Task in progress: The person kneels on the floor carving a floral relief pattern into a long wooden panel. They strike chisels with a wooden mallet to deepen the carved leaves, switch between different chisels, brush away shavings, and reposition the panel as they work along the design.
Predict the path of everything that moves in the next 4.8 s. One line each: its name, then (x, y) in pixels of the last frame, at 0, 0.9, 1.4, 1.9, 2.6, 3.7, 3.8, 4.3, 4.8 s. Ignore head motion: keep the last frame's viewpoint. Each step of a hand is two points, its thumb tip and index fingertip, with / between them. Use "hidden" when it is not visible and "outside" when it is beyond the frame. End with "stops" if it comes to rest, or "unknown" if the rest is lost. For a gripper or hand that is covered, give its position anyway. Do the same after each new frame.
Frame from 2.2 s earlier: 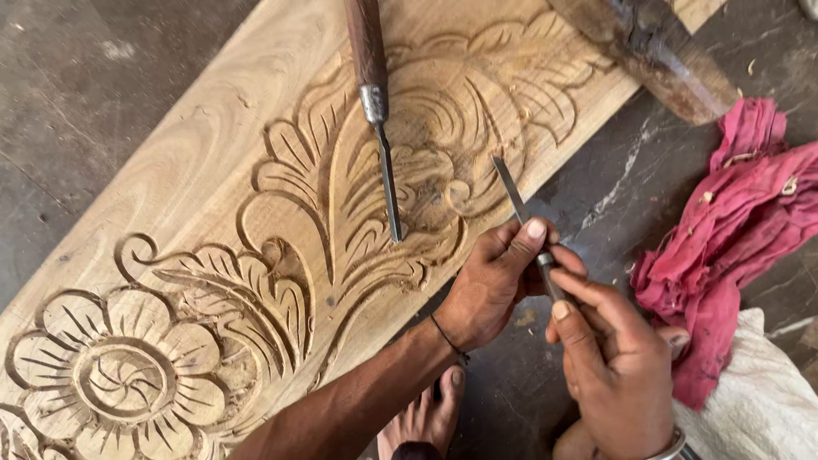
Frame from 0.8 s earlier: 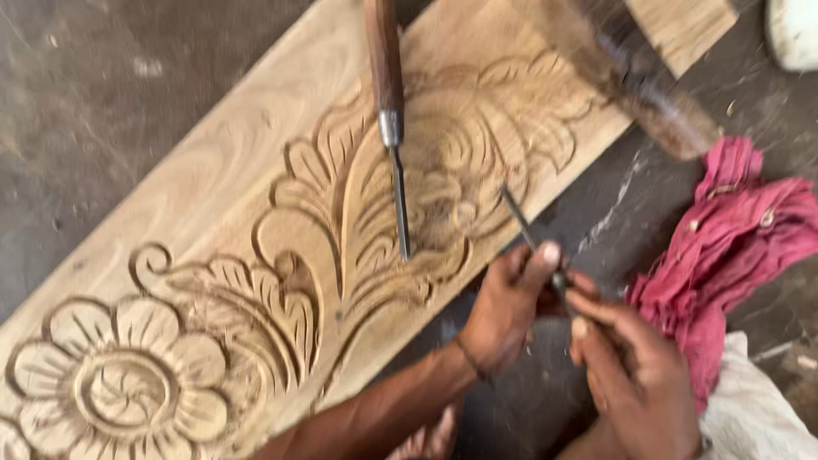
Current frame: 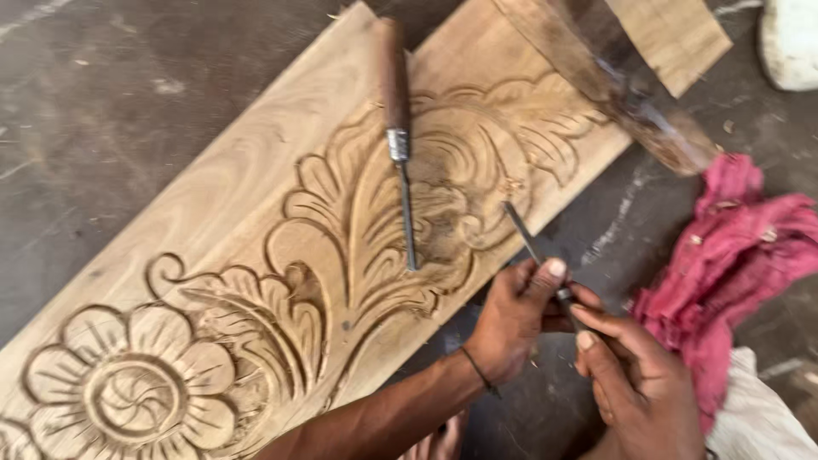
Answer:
flat chisel with wooden handle: (564, 295) (573, 284) (570, 281) (568, 271) (574, 276) (577, 268) (578, 272) (579, 266) (588, 268)
left hand: (554, 253)/(570, 273) (558, 253)/(572, 275) (556, 253)/(572, 273) (555, 247)/(573, 264) (562, 246)/(579, 268) (564, 237)/(578, 257) (563, 237)/(578, 257) (566, 238)/(581, 257) (569, 235)/(584, 248)
right hand: (587, 339)/(577, 308) (597, 337)/(584, 305) (596, 336)/(583, 304) (592, 327)/(579, 296) (602, 326)/(588, 297) (607, 318)/(591, 286) (611, 317)/(593, 286) (617, 318)/(602, 287) (623, 311)/(607, 278)

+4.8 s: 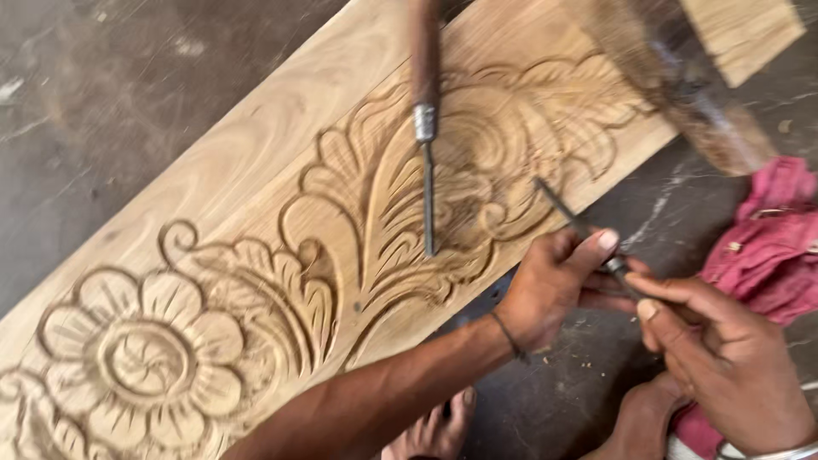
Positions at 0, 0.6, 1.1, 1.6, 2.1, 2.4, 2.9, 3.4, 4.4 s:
flat chisel with wooden handle: (616, 266) (618, 255) (618, 239) (625, 241) (623, 238) (619, 228) (612, 237) (608, 297) (481, 323)
left hand: (600, 230)/(614, 244) (606, 225)/(620, 244) (611, 213)/(623, 229) (613, 211)/(629, 232) (610, 205)/(621, 222) (607, 202)/(619, 217) (600, 197)/(608, 217) (581, 251)/(598, 283) (477, 291)/(506, 308)
right hand: (650, 314)/(635, 278) (651, 306)/(636, 272) (652, 294)/(638, 260) (663, 288)/(644, 255) (663, 283)/(644, 252) (661, 277)/(642, 245) (643, 277)/(626, 241) (648, 342)/(627, 311) (475, 363)/(463, 328)

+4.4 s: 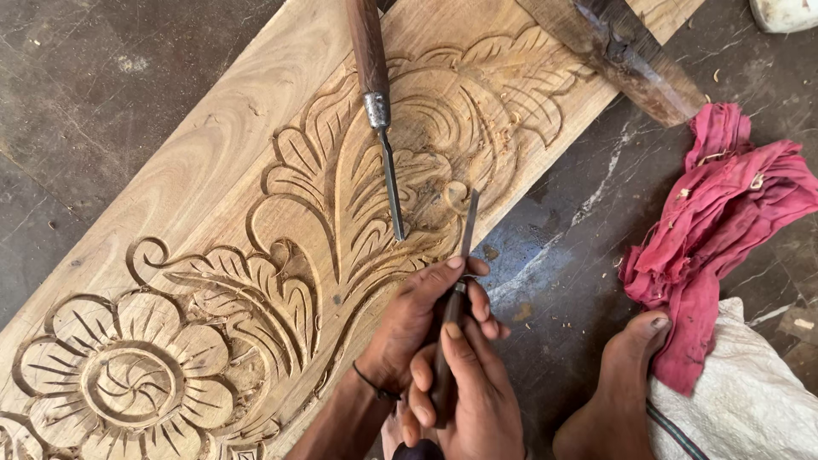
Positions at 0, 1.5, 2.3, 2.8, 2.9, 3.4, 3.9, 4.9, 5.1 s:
flat chisel with wooden handle: (460, 289) (587, 155) (581, 107) (582, 127) (590, 129) (590, 126) (586, 143) (586, 159) (585, 157)
left hand: (451, 259)/(481, 271) (562, 167)/(557, 168) (558, 140)/(551, 123) (551, 147)/(551, 129) (557, 143)/(557, 125) (562, 146)/(561, 126) (561, 162)/(561, 141) (554, 179)/(562, 155) (549, 176)/(554, 158)
right hand: (458, 326)/(445, 298) (704, 121)/(709, 121) (644, 312)/(652, 316) (644, 309)/(653, 302) (645, 309)/(655, 301) (642, 313)/(646, 308) (640, 312)/(634, 313) (641, 310)/(645, 309) (642, 309)/(645, 305)

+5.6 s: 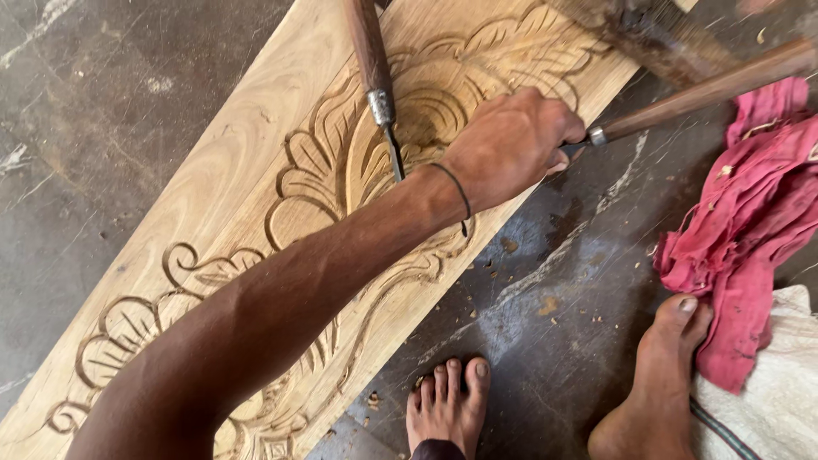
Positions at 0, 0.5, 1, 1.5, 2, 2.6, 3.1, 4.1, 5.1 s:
flat chisel with wooden handle: (601, 134) (569, 117) (526, 120) (503, 137) (469, 128) (489, 111) (486, 128) stops
left hand: (563, 164)/(569, 138) (546, 135)/(549, 119) (523, 146)/(516, 137) (510, 160)/(490, 153) (486, 154)/(488, 150) (504, 136)/(498, 122) (506, 151)/(495, 139) (497, 150)/(482, 150) (504, 147)/(497, 139)

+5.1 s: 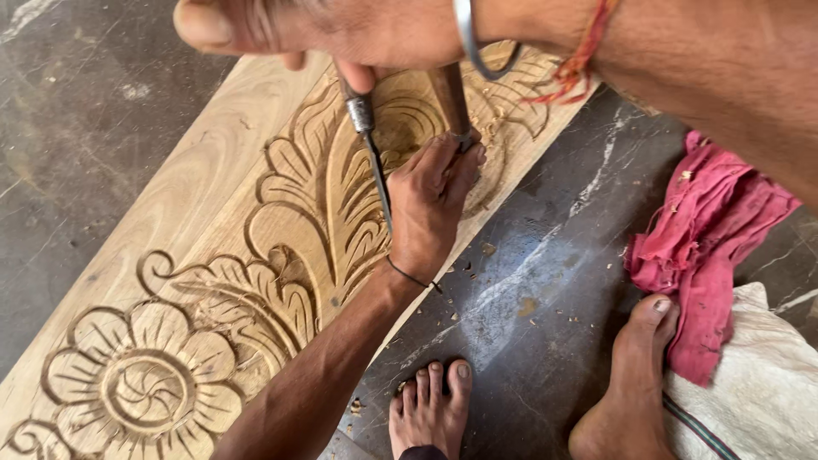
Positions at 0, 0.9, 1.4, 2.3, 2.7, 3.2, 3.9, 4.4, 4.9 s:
flat chisel with wooden handle: (461, 134) (452, 131) (464, 139) (439, 132) (458, 148) (445, 156) (391, 51) outside outside
left hand: (481, 152)/(473, 144) (473, 144)/(467, 134) (477, 152)/(472, 145) (463, 153)/(460, 146) (472, 167)/(466, 158) (459, 171)/(459, 168) (426, 96)/(422, 92) (435, 77)/(396, 61) (530, 195)/(520, 139)
right hand: (648, 292)/(645, 286) (621, 286)/(615, 284) (619, 280)/(611, 279) (592, 245)/(586, 250) (494, 166)/(516, 161) (336, 39)/(390, 21) outside outside outside

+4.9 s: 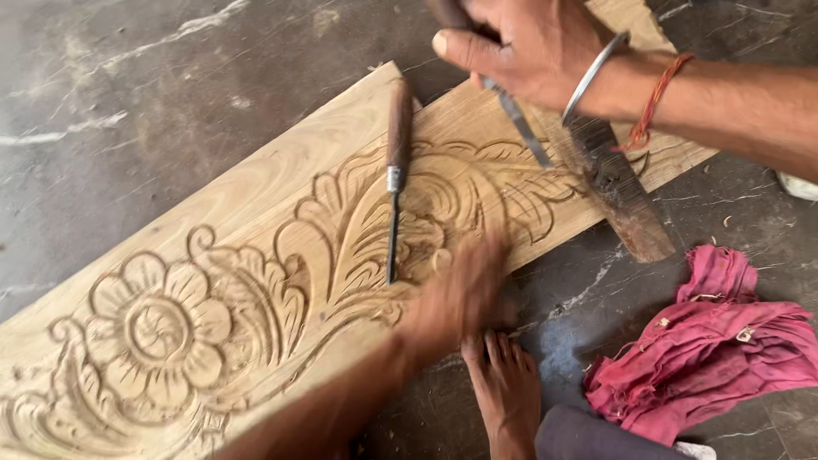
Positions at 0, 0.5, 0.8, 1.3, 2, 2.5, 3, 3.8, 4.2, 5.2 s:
flat chisel with wooden handle: (492, 82) (463, 97) (449, 104) (442, 96) (446, 107) (432, 105) (435, 109) (427, 112) stops
narrow gouge with wooden handle and wide metal ferrule: (396, 179) (396, 179) (394, 162) (287, 199) (296, 206) stops
left hand: (503, 296)/(508, 248) (495, 288)/(507, 270) (426, 177)/(409, 138) (302, 205)/(277, 174) (442, 112)/(441, 93) (444, 106)/(446, 94) (448, 110)/(448, 102) (442, 113)/(441, 102) (414, 82)/(428, 84) (423, 77)/(431, 92)
right hand: (447, 44)/(478, 56) (429, 61)/(455, 83) (414, 77)/(441, 91) (413, 122)/(436, 138) (475, 336)/(492, 343) (478, 338)/(500, 343) (477, 343)/(500, 345) (482, 339)/(505, 346) stops

